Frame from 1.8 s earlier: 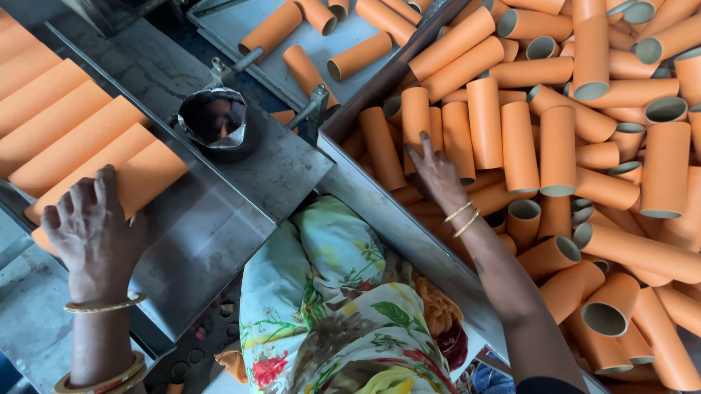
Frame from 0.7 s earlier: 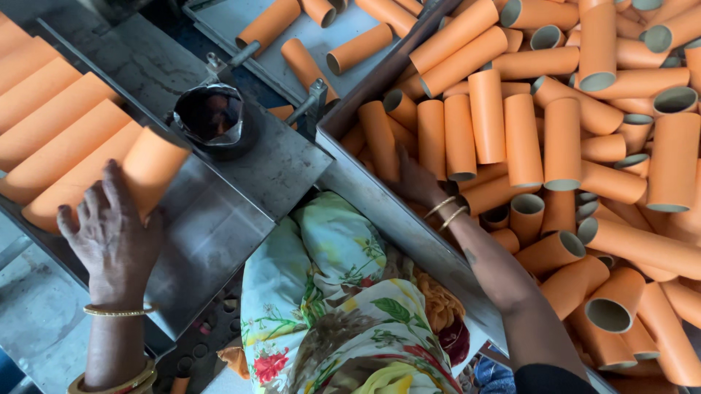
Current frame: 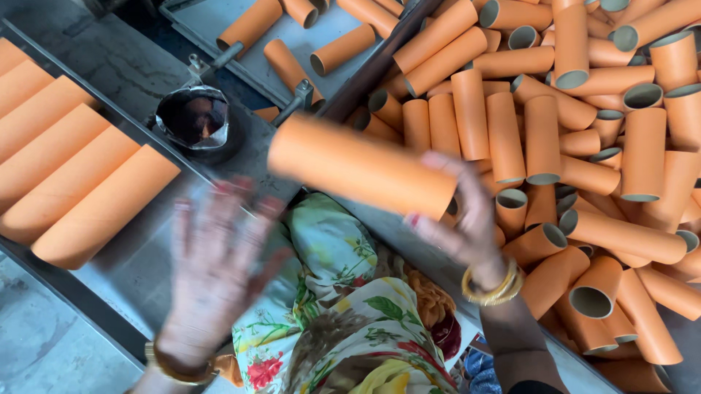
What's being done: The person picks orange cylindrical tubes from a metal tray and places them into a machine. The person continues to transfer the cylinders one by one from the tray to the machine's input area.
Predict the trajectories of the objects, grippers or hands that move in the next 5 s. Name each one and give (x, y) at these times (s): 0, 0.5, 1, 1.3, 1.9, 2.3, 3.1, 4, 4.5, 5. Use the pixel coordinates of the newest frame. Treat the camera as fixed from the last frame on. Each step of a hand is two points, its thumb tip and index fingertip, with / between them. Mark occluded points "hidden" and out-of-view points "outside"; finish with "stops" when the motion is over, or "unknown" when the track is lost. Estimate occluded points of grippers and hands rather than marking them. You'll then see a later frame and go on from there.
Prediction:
orange cardboard tube: (361, 166) (146, 184) (126, 195) (121, 196) (63, 187) stops
orange cardboard tube: (416, 126) (416, 126) (429, 139) (452, 129) (194, 236) (167, 228) (137, 222) (33, 180) stops
orange cardboard tube: (444, 126) (444, 126) (451, 119) (478, 89) (148, 208) (135, 195) (10, 151) stops
orange cardboard tube: hidden hidden hidden hidden (441, 150) (443, 140) (358, 165) (135, 203) (147, 210) (60, 209)
orange cardboard tube: hidden hidden hidden hidden hidden hidden hidden (444, 126) (450, 123) (290, 240)
left hand: (276, 256)/(260, 202) (155, 226)/(107, 182) (136, 225)/(94, 197) (134, 214)/(88, 190) (215, 264)/(157, 186) (184, 250)/(115, 183) (199, 247)/(139, 189) (149, 242)/(91, 195) (150, 242)/(102, 193) (256, 272)/(237, 209)
right hand: (417, 218)/(423, 162) (437, 195)/(444, 155) (458, 157)/(454, 138) (499, 134)/(494, 122) (227, 207)/(198, 195) (407, 166)/(417, 131) (413, 194)/(413, 158) (418, 169)/(414, 159) (499, 124)/(489, 108) (344, 212)/(314, 200)

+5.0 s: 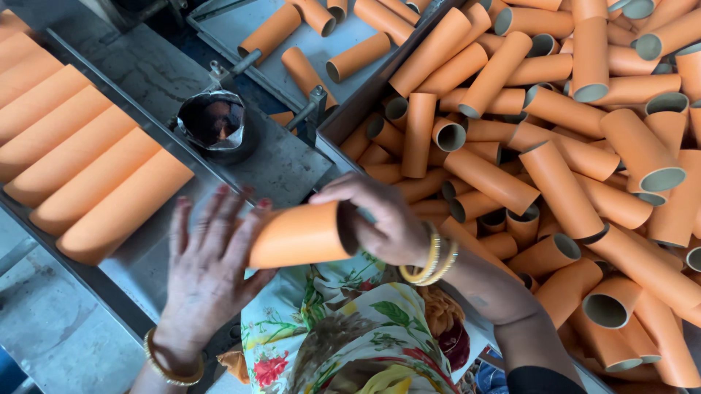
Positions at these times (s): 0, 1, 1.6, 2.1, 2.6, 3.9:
orange cardboard tube: (301, 234) (169, 211) (104, 201) stops
orange cardboard tube: (448, 134) (465, 111) (260, 214) (173, 216) (143, 212) (119, 209)
orange cardboard tube: (418, 135) (418, 135) (418, 135) (416, 136) (428, 105) (122, 243)
left hand: (269, 266)/(252, 203) (181, 235)/(129, 194) (248, 241)/(230, 189) (180, 250)/(142, 205) (180, 233)/(132, 196) (184, 240)/(139, 206)
right hand: (354, 209)/(325, 196) (465, 122)/(488, 90) (307, 223)/(294, 175) (410, 128)/(413, 97) (434, 95)/(444, 85) (405, 133)/(393, 125)

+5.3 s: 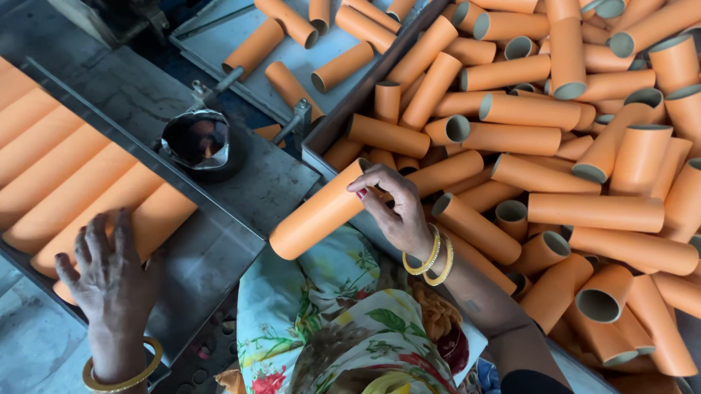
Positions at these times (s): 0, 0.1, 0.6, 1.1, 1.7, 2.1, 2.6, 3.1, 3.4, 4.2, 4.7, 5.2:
orange cardboard tube: (148, 228) (151, 224) (124, 204) (124, 204) (124, 204) (124, 204) (124, 204) (124, 204) hidden hidden hidden hidden
orange cardboard tube: (320, 210) (322, 210) (310, 234) (156, 234) (131, 238) (91, 214) stops
orange cardboard tube: (447, 130) (447, 130) (447, 130) (450, 134) (427, 105) (270, 204) (161, 228) (157, 225) (139, 225) (28, 226) stops
orange cardboard tube: (389, 136) (389, 136) (389, 136) (389, 136) (389, 136) (389, 136) (393, 136) (403, 132) (385, 151) (260, 239) (162, 226) (7, 199)
orange cardboard tube: (430, 91) (430, 91) (430, 91) (430, 91) (430, 91) (430, 91) (430, 91) (402, 79) (393, 106) (138, 206) (125, 215) (223, 227)
left hand: (158, 257)/(119, 215) (171, 249)/(122, 207) (297, 282)/(271, 214) (162, 265)/(120, 227) (226, 251)/(171, 199) (254, 243)/(227, 189) (168, 262)/(129, 219) (168, 257)/(124, 223) (163, 256)/(119, 223) (269, 263)/(232, 217) (174, 261)/(132, 216) (207, 267)/(158, 219)
right hand: (362, 192)/(356, 191) (360, 195)/(354, 193) (370, 215)/(363, 202) (450, 159)/(459, 144) (470, 132)/(475, 131) (341, 192)/(338, 168) (415, 133)/(434, 119) (427, 99)/(435, 72) (412, 126)/(418, 120) (333, 195)/(336, 185) (339, 171)/(350, 161) (340, 221)/(344, 211)

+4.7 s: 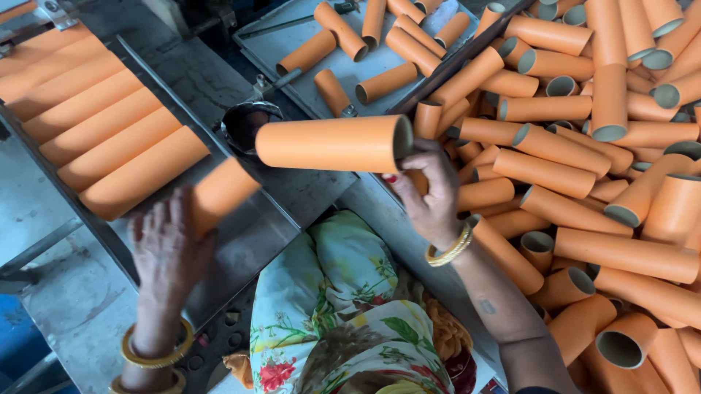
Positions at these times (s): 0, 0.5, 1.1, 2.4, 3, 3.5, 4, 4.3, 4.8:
orange cardboard tube: (217, 197) (121, 144) (121, 144) (121, 144) (121, 144) (121, 144) hidden hidden hidden
orange cardboard tube: (334, 143) (330, 188) (191, 186) (147, 171) stops
orange cardboard tube: (426, 120) (426, 120) (421, 128) (346, 213) (185, 182) (182, 185) (148, 161) stops
orange cardboard tube: hidden hidden hidden hidden (444, 122) (421, 153) (431, 145) (358, 236) (176, 176)
left hand: (213, 234)/(186, 185) (250, 241)/(215, 190) (192, 224)/(156, 182) (311, 249)/(302, 191) (181, 213)/(151, 168) (188, 209)/(155, 168) (274, 243)/(247, 183) (313, 252)/(306, 188) (156, 221)/(130, 186)
right hand: (388, 171)/(400, 163) (381, 218)/(385, 209) (422, 130)/(426, 107) (387, 224)/(385, 217) (432, 152)/(457, 115) (429, 175)/(439, 142) (404, 178)/(424, 141) (356, 246)/(356, 197) (437, 194)/(436, 170)

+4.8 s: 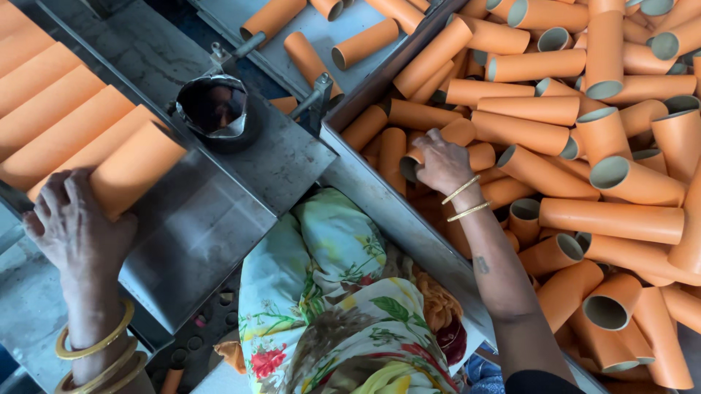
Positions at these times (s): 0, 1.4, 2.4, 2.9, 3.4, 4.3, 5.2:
orange cardboard tube: (134, 170) (40, 151) (40, 151) (40, 151) (40, 151) hidden hidden
orange cardboard tube: (438, 148) (141, 185) (76, 167) (76, 167) (76, 167) (76, 167) hidden
orange cardboard tube: (423, 116) (423, 126) (316, 202) (122, 191) (119, 187) (130, 173) hidden
orange cardboard tube: (363, 129) (363, 129) (363, 129) (363, 129) (355, 131) (276, 212) (167, 170)
orange cardboard tube: hidden hidden hidden hidden (412, 118) (496, 335) (429, 268)
left hand: (123, 219)/(88, 183) (144, 226)/(95, 183) (292, 236)/(276, 172) (140, 221)/(88, 172) (154, 208)/(116, 168) (258, 248)/(240, 185) (341, 291)/(328, 226)
right hand: (420, 166)/(417, 140) (392, 133)/(379, 110) (366, 206)/(365, 198) (374, 127)/(382, 112) (374, 123)/(380, 105) (394, 254)/(402, 238) (395, 247)/(397, 234)

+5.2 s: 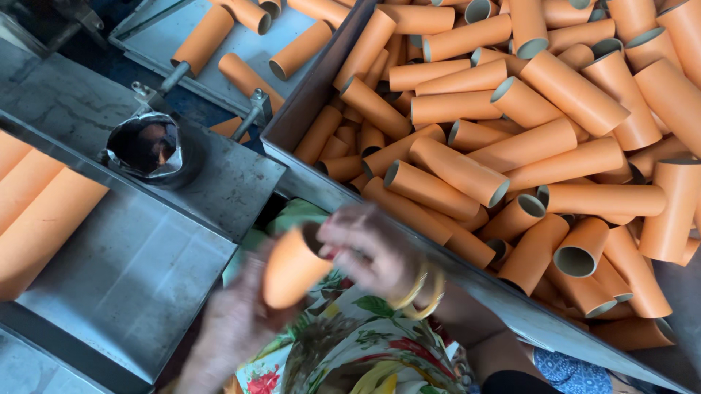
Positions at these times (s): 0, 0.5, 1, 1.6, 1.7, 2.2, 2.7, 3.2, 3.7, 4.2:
orange cardboard tube: (296, 265) (87, 228) outside outside outside outside hidden hidden hidden hidden
orange cardboard tube: (460, 171) (451, 167) (324, 215) (80, 228) (87, 229) (83, 233) (67, 208) (67, 208) (67, 208) hidden
orange cardboard tube: (432, 190) (432, 190) (434, 191) (435, 191) (436, 191) (479, 220) (331, 268) (85, 236) (105, 240) hidden
orange cardboard tube: (407, 211) (407, 211) (407, 211) (407, 211) (407, 211) (425, 213) (402, 230) (367, 255) (322, 259) (76, 230)
left hand: (302, 298)/(277, 237) (97, 264)/(51, 229) (269, 280)/(245, 220) (98, 265)/(48, 231) (97, 266)/(51, 234) (104, 258)/(56, 234) (322, 291)/(301, 222) (95, 265)/(43, 242) (325, 297)/(297, 217) (144, 253)/(79, 203)
right hand: (338, 243)/(335, 231) (464, 197)/(485, 164) (371, 240)/(381, 185) (372, 193)/(380, 170) (374, 192)/(380, 172) (419, 197)/(425, 180) (375, 290)/(392, 254) (358, 242)/(363, 219) (355, 270)/(346, 224) (622, 157)/(642, 148)

